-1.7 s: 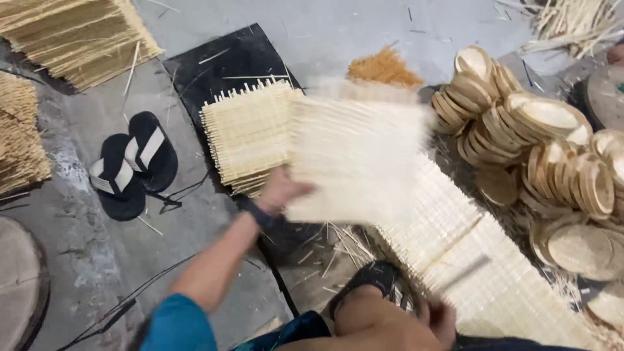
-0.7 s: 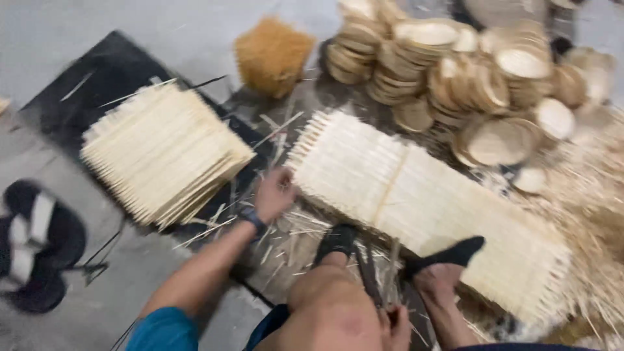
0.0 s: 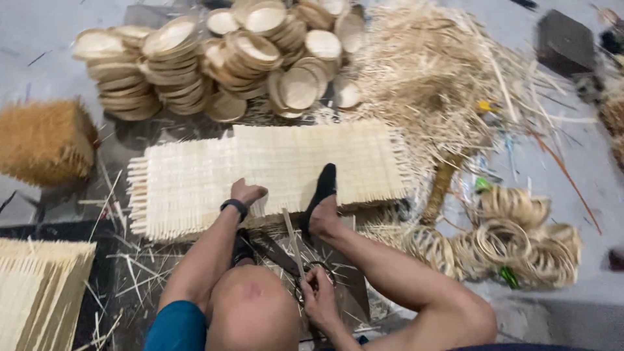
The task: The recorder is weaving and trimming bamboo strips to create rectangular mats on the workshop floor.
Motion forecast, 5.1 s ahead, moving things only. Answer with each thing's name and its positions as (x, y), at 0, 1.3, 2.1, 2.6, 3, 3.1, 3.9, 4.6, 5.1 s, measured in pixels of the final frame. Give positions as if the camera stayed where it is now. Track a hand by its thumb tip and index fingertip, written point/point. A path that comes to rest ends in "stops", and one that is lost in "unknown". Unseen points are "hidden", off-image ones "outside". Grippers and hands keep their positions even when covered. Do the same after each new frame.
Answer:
rectangular woven bamboo mat: (320, 166) (244, 185) (244, 190) (251, 196) (248, 189) (248, 188) (247, 189) (251, 188) (252, 189)
thin bamboo measuring stick: (293, 244) (195, 217) (205, 211) (225, 209) (209, 203) (210, 203) (191, 198) stops
large black scissors: (293, 268) (293, 268) (293, 268) (293, 294) (281, 278) (271, 263) (269, 254) (264, 254) (260, 239)
left hand: (266, 190)/(247, 185) (182, 235)/(178, 230) (183, 234)/(182, 234) (186, 224)/(187, 222) (176, 223)/(179, 226) (176, 223)/(179, 226) (190, 231)/(159, 228) (240, 225)/(248, 225) (240, 233)/(246, 238)
right hand: (304, 282)/(309, 281) (247, 225)/(246, 223) (250, 238)/(253, 231) (315, 326)/(314, 304) (283, 303)/(288, 311) (270, 284)/(274, 296) (269, 277)/(277, 288) (264, 275)/(269, 285) (256, 264)/(262, 276)

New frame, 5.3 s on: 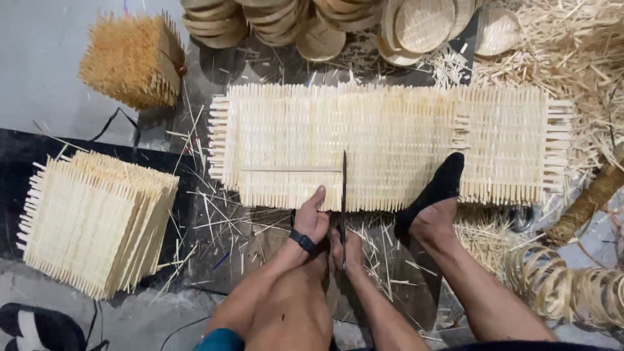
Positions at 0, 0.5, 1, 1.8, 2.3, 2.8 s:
rectangular woven bamboo mat: (345, 148) (347, 155) (351, 153) (351, 155) (415, 154) (415, 154)
large black scissors: (343, 213) (346, 201) (353, 181) (355, 169) (356, 165) (368, 263)
right hand: (334, 232)/(337, 242) (336, 223)/(337, 229) (348, 202)/(347, 212) (350, 190)/(349, 194) (344, 183)/(348, 192) (374, 284)/(392, 271)

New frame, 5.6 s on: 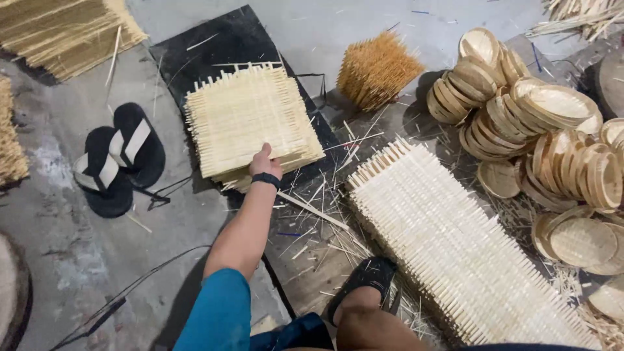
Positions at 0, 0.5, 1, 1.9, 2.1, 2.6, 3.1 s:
long woven bamboo mat: (468, 255) (468, 255) (468, 255) (502, 304) (510, 311) (580, 292) (510, 285)
thin bamboo measuring stick: (312, 210) (310, 209) (379, 270) outside outside outside hidden
left hand: (267, 142)/(268, 144) (288, 192)/(285, 195) (361, 274)/(364, 271) (364, 198)/(351, 183) (369, 197)/(361, 186) (460, 225)/(453, 197) (373, 211)/(365, 203)

